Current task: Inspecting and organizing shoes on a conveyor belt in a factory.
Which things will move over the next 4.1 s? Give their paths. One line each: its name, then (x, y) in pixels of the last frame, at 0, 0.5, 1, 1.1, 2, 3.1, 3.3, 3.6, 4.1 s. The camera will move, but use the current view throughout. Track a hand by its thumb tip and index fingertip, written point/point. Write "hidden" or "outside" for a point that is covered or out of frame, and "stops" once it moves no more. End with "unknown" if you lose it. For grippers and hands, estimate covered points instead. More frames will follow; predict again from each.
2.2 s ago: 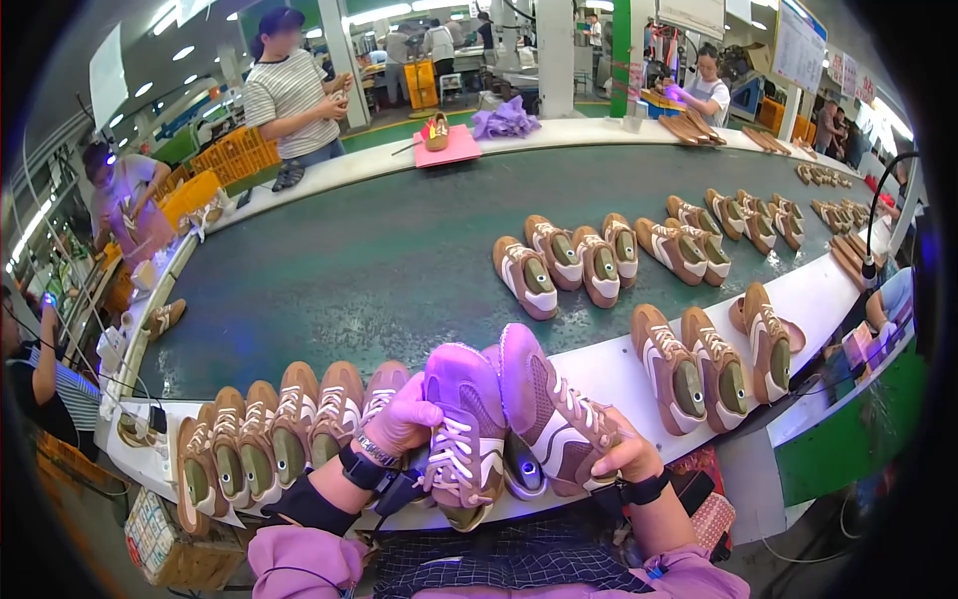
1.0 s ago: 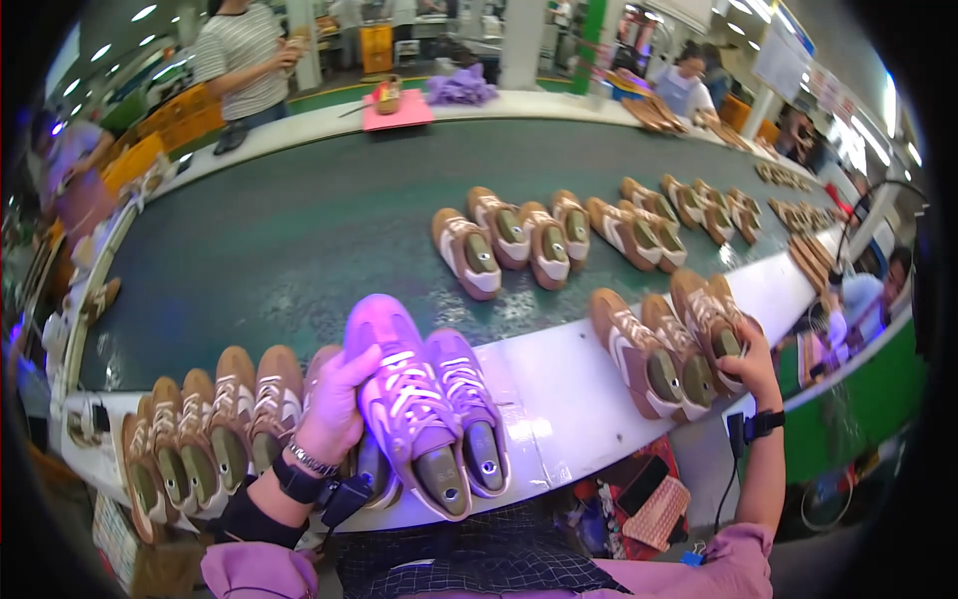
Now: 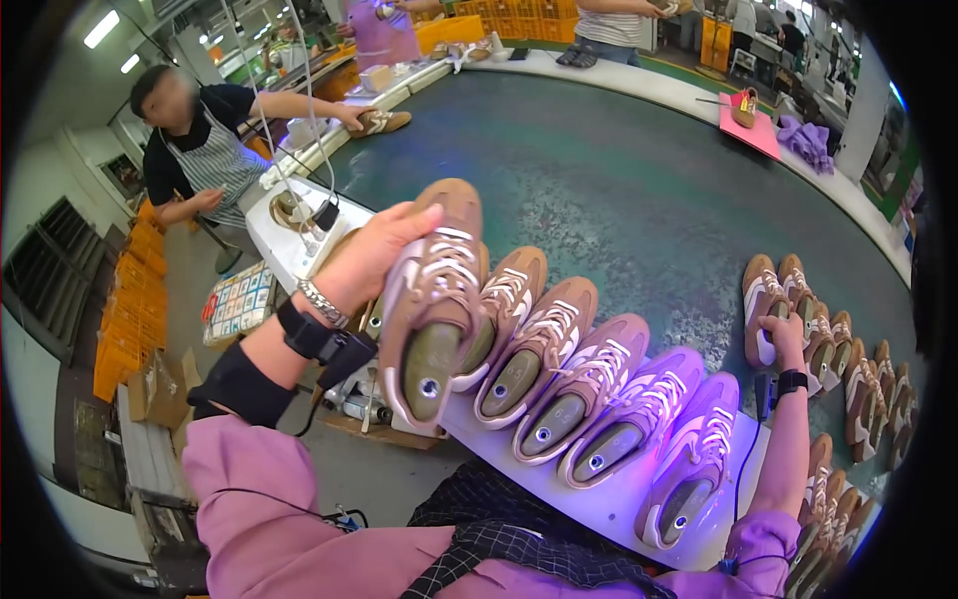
brown sneaker with white laces: (434, 299) (396, 282) stops
brown sneaker with white laces: (763, 307) (730, 328) (509, 325) (498, 328) (488, 315) (687, 366) (687, 361) (707, 348) (710, 343)
brown sneaker with white laces: (798, 288) (798, 288) (798, 288) (798, 288) (779, 292) (773, 411) (774, 408) (791, 396) (788, 371)
left hand: (437, 207)/(452, 211) (403, 222)/(412, 220) (446, 395)/(448, 297) (475, 414)/(473, 315) (471, 373)/(470, 303) (612, 399)/(668, 346) (613, 399)/(668, 338) (640, 426)/(681, 302) (676, 447)/(666, 281)
right hand: (768, 318)/(774, 317) (761, 346)/(745, 336) (493, 370)/(523, 345) (493, 381)/(524, 360) (765, 316)/(790, 304) (775, 488)/(775, 402) (777, 487)/(774, 400) (763, 495)/(798, 411) (714, 458)/(796, 423)

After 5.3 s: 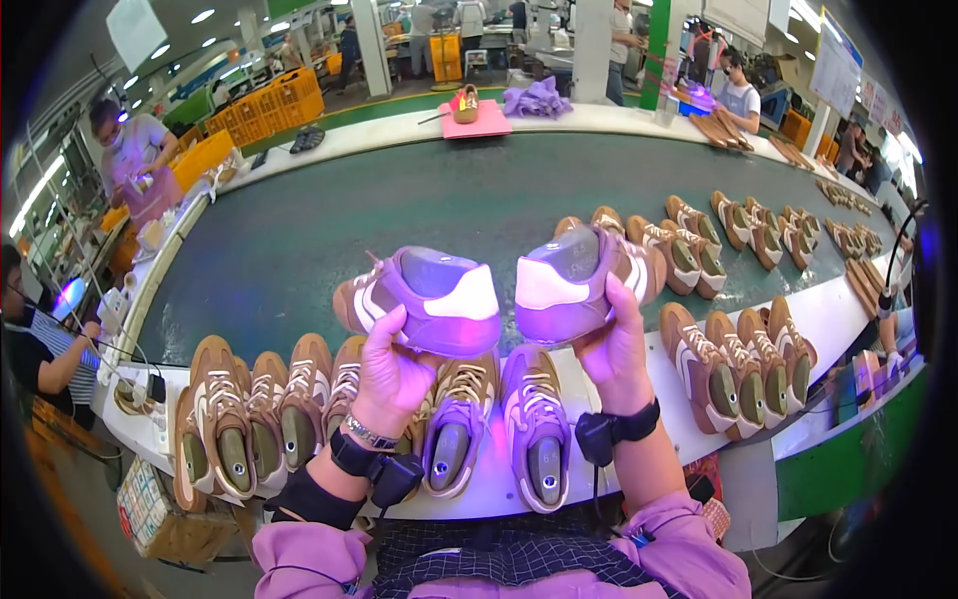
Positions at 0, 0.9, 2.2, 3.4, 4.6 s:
brown sneaker with white laces: (422, 302) hidden (358, 254) (407, 215) (407, 215)
brown sneaker with white laces: (581, 285) (563, 304) (578, 311) (357, 279) (327, 291)
brown sneaker with white laces: (569, 229) (569, 229) (569, 229) (549, 258) (443, 320)
brown sneaker with white laces: (608, 223) (608, 223) (608, 223) (608, 223) (585, 253)
right hand: (614, 278)/(587, 259) (589, 306)/(565, 292) (604, 299)/(561, 296) (553, 284)/(575, 280) (595, 256)/(586, 254)

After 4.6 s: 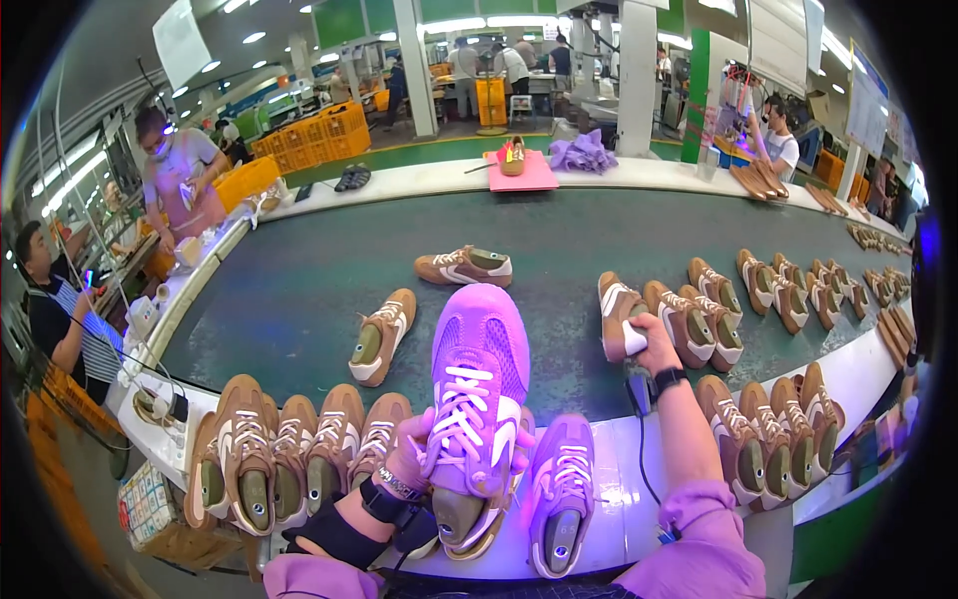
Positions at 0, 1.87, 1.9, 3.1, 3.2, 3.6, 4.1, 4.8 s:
brown sneaker with white laces: (477, 401) (525, 449) (523, 448) (523, 477) (548, 495) (544, 365) (525, 390) (489, 416)
brown sneaker with white laces: (620, 316) (611, 402) (611, 402) (645, 456) (649, 459) (665, 471) stops
left hand: (422, 408)/(492, 413) (525, 460)/(539, 414) (523, 459)/(537, 415) (496, 423)/(554, 485) (521, 427)/(575, 490) (412, 402)/(503, 351) (449, 326)/(514, 317) (482, 372)/(518, 362)
right hand: (629, 318)/(620, 315) (652, 483)/(641, 407) (650, 481)/(640, 408) (669, 454)/(666, 410) (640, 444)/(615, 402) (664, 371)/(648, 353) (551, 468)/(600, 459) (541, 499)/(587, 484)

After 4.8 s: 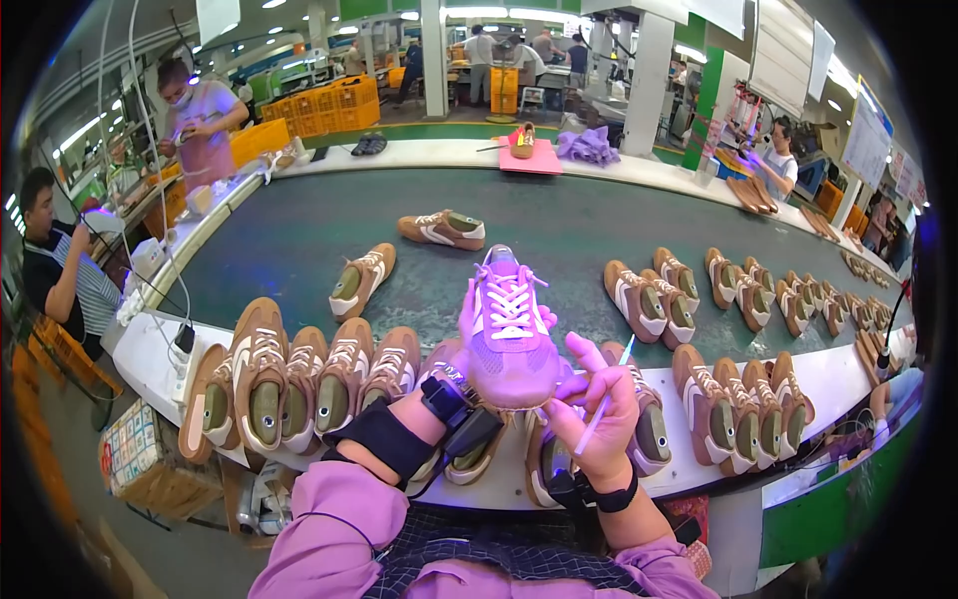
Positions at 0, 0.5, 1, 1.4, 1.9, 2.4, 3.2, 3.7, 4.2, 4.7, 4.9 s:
brown sneaker with white laces: (509, 329) (522, 310) (568, 373) (535, 407) (517, 417) (548, 440) (542, 511) (541, 509) (546, 506) (554, 494) (544, 489)
thin white marking pen: (605, 397) (592, 383) (655, 360) (702, 339) (599, 345) hidden hidden hidden hidden hidden hidden
left hand: (501, 302)/(532, 296) (454, 276)/(503, 259) (472, 405)/(520, 388) (491, 480)/(537, 442) (457, 469)/(548, 451) (457, 448)/(486, 383) (523, 534)/(599, 449) (519, 531)/(594, 456) (513, 532)/(595, 465) (527, 513)/(616, 429) (524, 522)/(607, 438)
right hand: (547, 405)/(587, 393) (537, 385)/(588, 325) (654, 293)/(613, 288) (684, 322)/(667, 301) (593, 381)/(577, 342) (573, 432)/(549, 395) unknown

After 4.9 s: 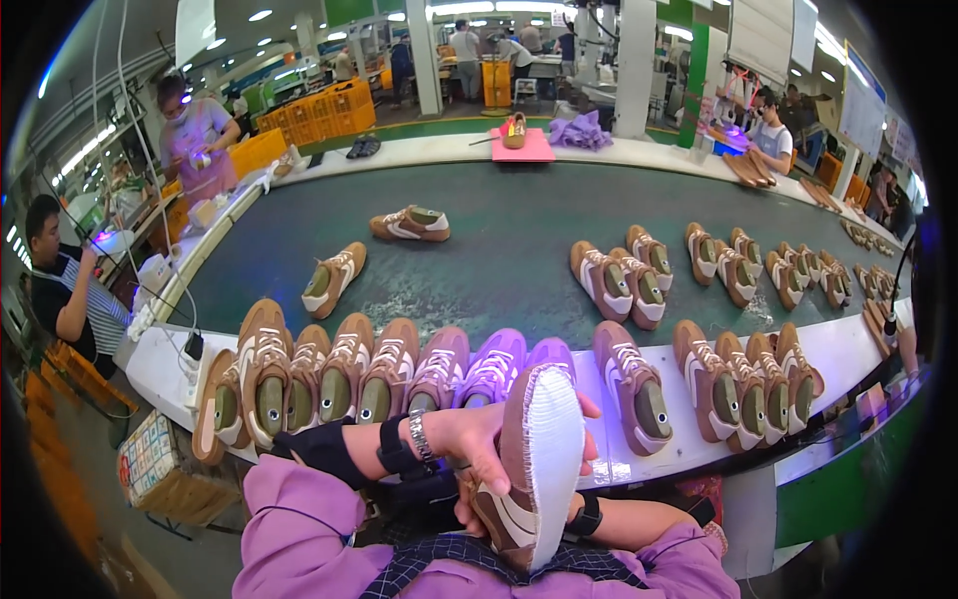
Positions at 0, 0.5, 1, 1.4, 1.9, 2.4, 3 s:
brown sneaker with white laces: (531, 464) (497, 382) (537, 382) stops
thin white marking pen: hidden (588, 460) (638, 276) (616, 265) (612, 270) (618, 276) (617, 282)
left hand: (509, 495)/(597, 413) (524, 409)/(535, 309) (557, 409)/(559, 331) (557, 414)/(553, 334) stops

